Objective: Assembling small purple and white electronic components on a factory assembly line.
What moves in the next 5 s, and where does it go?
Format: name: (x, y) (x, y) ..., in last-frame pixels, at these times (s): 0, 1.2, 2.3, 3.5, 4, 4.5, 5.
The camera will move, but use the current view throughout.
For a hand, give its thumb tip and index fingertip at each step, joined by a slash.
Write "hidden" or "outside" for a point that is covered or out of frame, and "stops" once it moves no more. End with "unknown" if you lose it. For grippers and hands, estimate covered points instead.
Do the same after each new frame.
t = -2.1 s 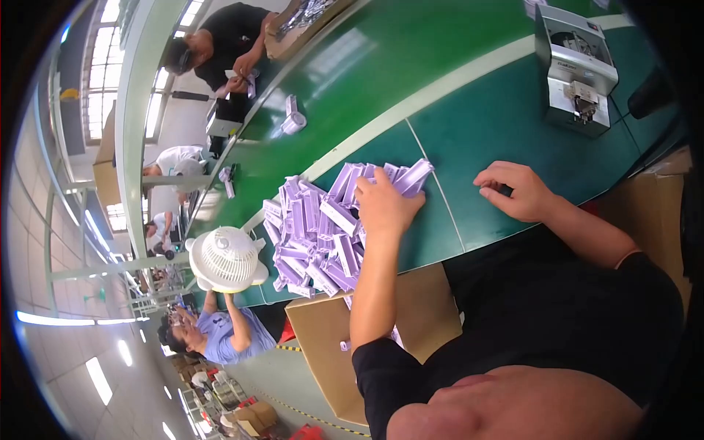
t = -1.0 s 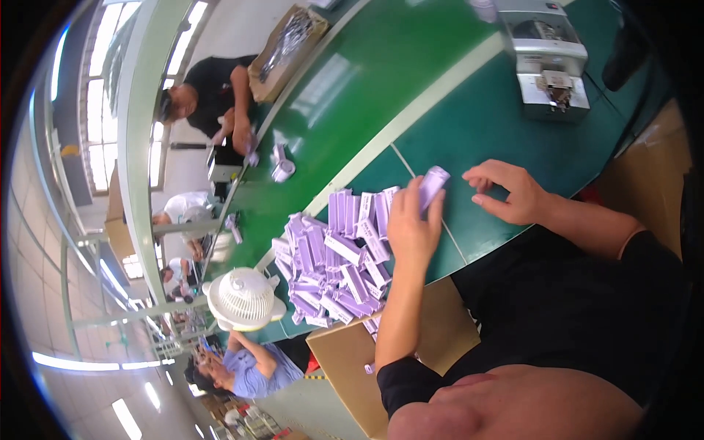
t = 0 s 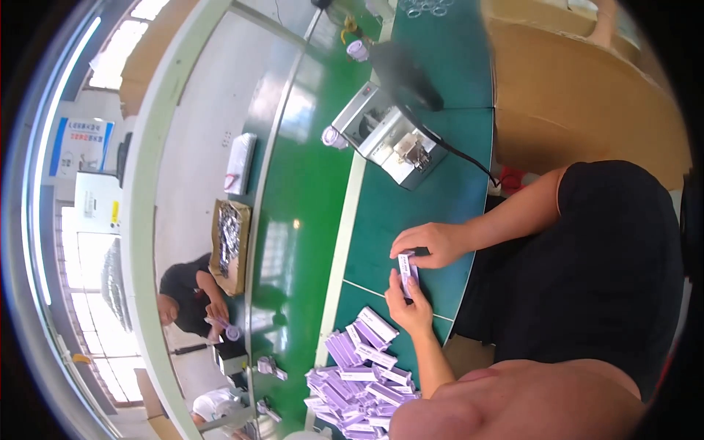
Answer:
purple rectangular handle housing: (408, 274) (398, 278) (373, 320) (392, 277) (385, 267) (392, 254) (397, 244)
purple cylindrical head with wires: (334, 137) (334, 137) (400, 259) (407, 246) (399, 243) (405, 244) (404, 246)
black electric screwdriver: (405, 75) (405, 75) hidden hidden hidden (392, 80) (341, 107)
left hand: (409, 278)/(393, 271) (400, 283)/(385, 278) (368, 329)/(351, 327) (400, 280)/(362, 287) (392, 270)/(358, 264) (375, 256)/(376, 236) (380, 242)/(380, 226)
right hand: (414, 260)/(396, 256) (308, 203)/(297, 181) (421, 265)/(400, 258) (426, 260)/(407, 248) (415, 106)/(430, 45) (413, 69)/(352, 53) (357, 118)/(349, 134)

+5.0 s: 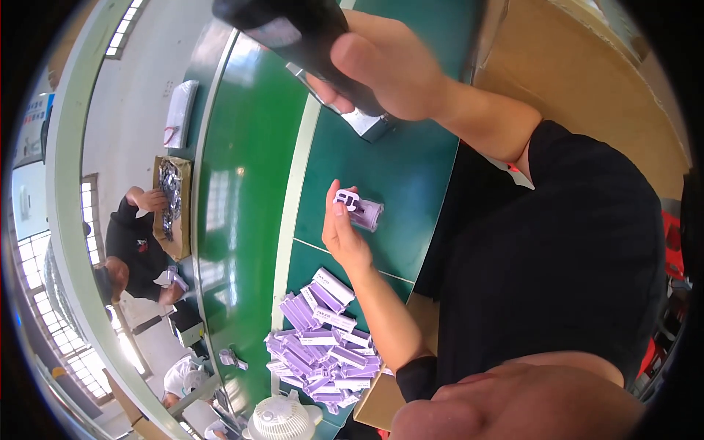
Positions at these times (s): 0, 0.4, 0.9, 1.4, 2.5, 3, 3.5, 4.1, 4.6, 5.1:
purple rectangular handle housing: (352, 203) (351, 206) (352, 211) hidden (345, 216) (301, 218) (226, 220) (220, 253) stops
purple cylindrical head with wires: (368, 214) (371, 214) (371, 214) (372, 216) (362, 224) (322, 229) (248, 220) (233, 258) stops
black electric screwdriver: (308, 42) (179, 78) (180, 176) (228, 209) (387, 3) (416, 18) hidden hidden hidden hidden
left hand: (334, 203)/(333, 182) (332, 206)/(332, 184) (329, 212)/(332, 190) (330, 222)/(332, 202) (334, 219)/(333, 194) (301, 207)/(295, 204) (218, 209)/(212, 211) (341, 262)/(314, 260) (351, 270)/(323, 258) (353, 267)/(339, 257)
right hand: (331, 58)/(311, 80) (170, 15)/(191, 131) (193, 197)/(204, 201) (244, 223)/(240, 221) outside (416, 22)/(410, 3) (382, 183)/(367, 179) (376, 184)/(363, 181) (388, 173)/(374, 170) (384, 181)/(371, 178)

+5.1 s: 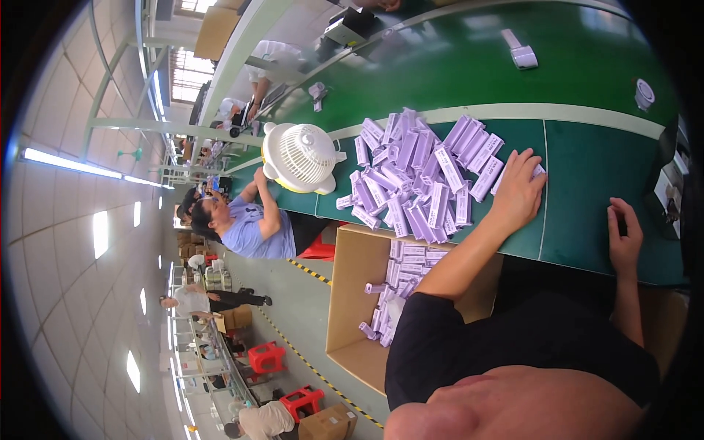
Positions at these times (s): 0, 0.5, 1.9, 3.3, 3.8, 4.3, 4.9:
purple rectangular handle housing: (521, 176) (559, 194) (557, 194) (548, 172) (556, 181) (572, 192) (602, 201)
purple cylindrical head with wires: (644, 93) (644, 93) (644, 93) (553, 192) (552, 189) (557, 192) (566, 197)
left hand: (536, 191)/(545, 175) (560, 213)/(578, 192) (558, 195)/(551, 175) (530, 171)/(536, 164) (537, 179)/(545, 171) (558, 197)/(553, 171) (583, 202)/(588, 181)
right hand: (614, 211)/(615, 197) (592, 213)/(592, 200) (602, 111)/(610, 91) (586, 208)/(589, 199) (586, 207)/(586, 202) (586, 209)/(589, 202) (607, 232)/(619, 209)

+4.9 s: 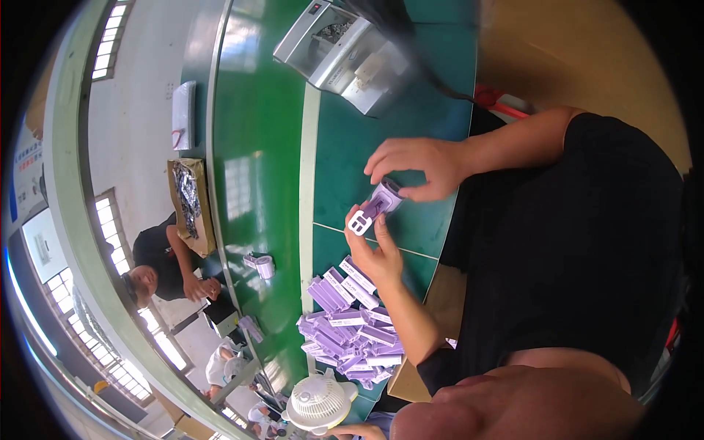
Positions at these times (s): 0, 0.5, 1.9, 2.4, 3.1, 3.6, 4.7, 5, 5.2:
black electric screwdriver: (385, 13) outside (111, 131) (224, 231) (241, 228) (241, 236) (211, 173) outside outside
purple rectangular handle housing: (368, 213) (353, 198) (364, 194) hidden hidden hidden (370, 214) (389, 177) (340, 181)
purple cylindrical head with wires: (387, 195) (381, 199) (388, 197) (384, 203) (391, 197) (388, 202) (395, 208) (396, 203) (355, 208)
left hand: (378, 215)/(358, 205) (366, 196)/(350, 168) (365, 195)/(356, 167) (362, 211)/(353, 182) (368, 212)/(360, 185) (369, 214)/(360, 189) (392, 203)/(358, 177) (388, 204)/(362, 184) (368, 202)/(337, 193)
right hand: (407, 189)/(380, 181) outside (98, 144)/(156, 190) (241, 257)/(241, 241) (262, 260)/(243, 238) (268, 263)/(247, 242) (210, 171)/(221, 216) outside outside

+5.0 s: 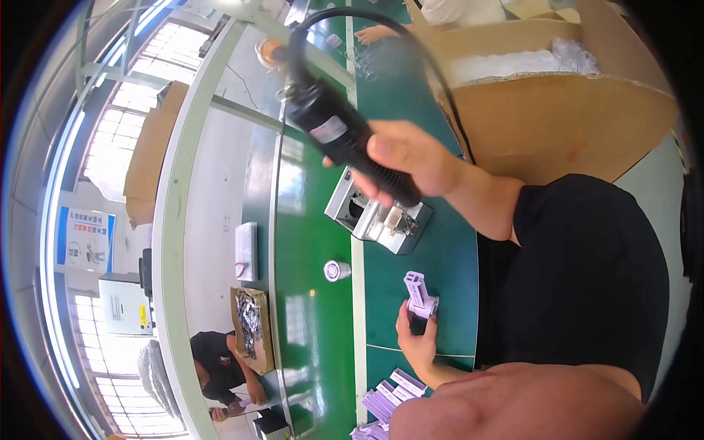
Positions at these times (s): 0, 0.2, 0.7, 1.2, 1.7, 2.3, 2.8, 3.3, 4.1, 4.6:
black electric screwdriver: (350, 141) (353, 115) (391, 138) stops
purple rectangular handle housing: (416, 289) (380, 295) (314, 330) (310, 339) stops
purple cylindrical head with wires: (425, 307) (393, 313) (336, 331) (322, 346) stops
purple rectangular handle housing: (408, 382) (408, 382) (408, 382) (408, 382) (408, 382) (397, 360) (387, 339) (390, 339) (398, 317) (395, 312)
purple cylindrical head with wires: (337, 271) (337, 271) (337, 271) (337, 271) (354, 289) (409, 296) (408, 307) (408, 305) (411, 299) (415, 298)
left hand: (430, 316)/(407, 302) (412, 316)/(387, 312) (340, 324)/(340, 339) (348, 291)/(325, 307) (369, 285)/(346, 288) (394, 362)/(377, 368) (377, 350)/(369, 350) (377, 357)/(373, 354) (400, 324)/(383, 330) (397, 311)/(382, 311)
right hand: (368, 137)/(332, 163) (366, 132)/(360, 126) (407, 214)/(400, 192) (431, 288)/(418, 286) (430, 290)/(413, 284) (421, 301)/(395, 293) (412, 307)/(407, 306) (412, 307)/(411, 306) (427, 293)/(411, 291) (407, 215)/(400, 184)

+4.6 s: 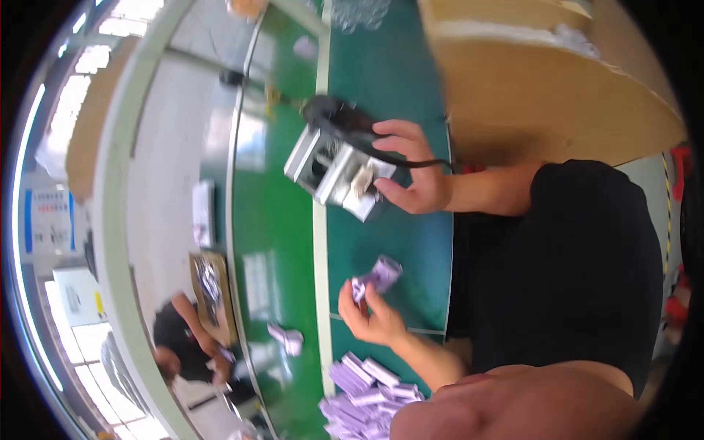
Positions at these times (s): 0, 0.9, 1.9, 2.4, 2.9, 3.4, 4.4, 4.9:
black electric screwdriver: (350, 126) (295, 101) (185, 242) (245, 288) (262, 300) (242, 297) (274, 266) (272, 269)
purple rectangular handle housing: (364, 286) (359, 264) (358, 261) (365, 268) (364, 268) (364, 269) (354, 276) (355, 275)
left hand: (365, 282)/(348, 281) (336, 266)/(360, 244) (336, 263)/(360, 242) (333, 268)/(342, 247) (341, 270)/(342, 253) (340, 270)/(341, 248) (380, 269)/(373, 274) (383, 266)/(382, 274)
right hand: (384, 177)/(380, 141) (320, 88)/(298, 127) (190, 242)/(213, 272) (250, 303)/(241, 291) (273, 310)/(268, 302) (247, 298)/(242, 297) (227, 218)/(232, 244) (226, 213)/(232, 248)

